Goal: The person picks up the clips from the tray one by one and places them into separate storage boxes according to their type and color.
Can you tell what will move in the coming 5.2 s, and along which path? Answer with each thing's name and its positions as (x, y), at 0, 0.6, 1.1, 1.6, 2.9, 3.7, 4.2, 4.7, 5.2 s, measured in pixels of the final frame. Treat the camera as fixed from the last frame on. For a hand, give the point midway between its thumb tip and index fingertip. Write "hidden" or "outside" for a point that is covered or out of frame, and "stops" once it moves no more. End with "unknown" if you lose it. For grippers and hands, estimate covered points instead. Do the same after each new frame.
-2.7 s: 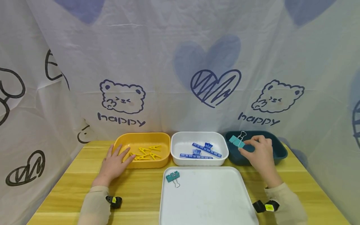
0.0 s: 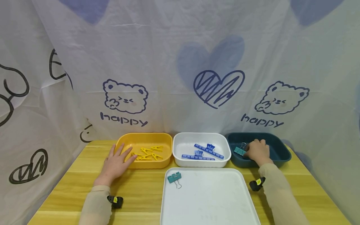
teal binder clip: (174, 178) (174, 178) (174, 178) (174, 178) (174, 178) (174, 178) (173, 180) (175, 180) (180, 183)
right hand: (240, 151) (241, 149) (231, 150) (214, 156) (182, 172) (176, 174) (178, 177) (179, 178) (186, 181)

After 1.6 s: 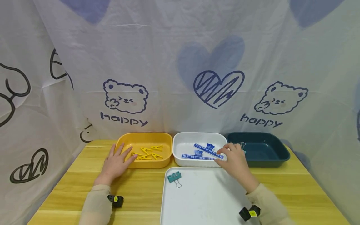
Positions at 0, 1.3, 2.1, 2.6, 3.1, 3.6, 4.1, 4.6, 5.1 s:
teal binder clip: (174, 177) (174, 177) (174, 178) (174, 179) (175, 180) (180, 182) (187, 180) (195, 177) (204, 170)
right hand: (213, 155) (182, 172) (176, 173) (178, 176) (179, 177) (186, 181) (192, 178) (199, 175) (208, 170)

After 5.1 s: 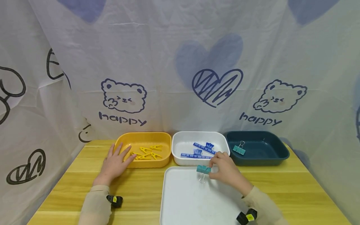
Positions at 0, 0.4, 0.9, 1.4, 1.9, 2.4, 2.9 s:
teal binder clip: (204, 169) (212, 161) (229, 151) (247, 143) (255, 144) (253, 144) (252, 147)
right hand: (207, 169) (216, 162) (231, 153) (248, 146) (255, 147) (253, 148) (253, 151)

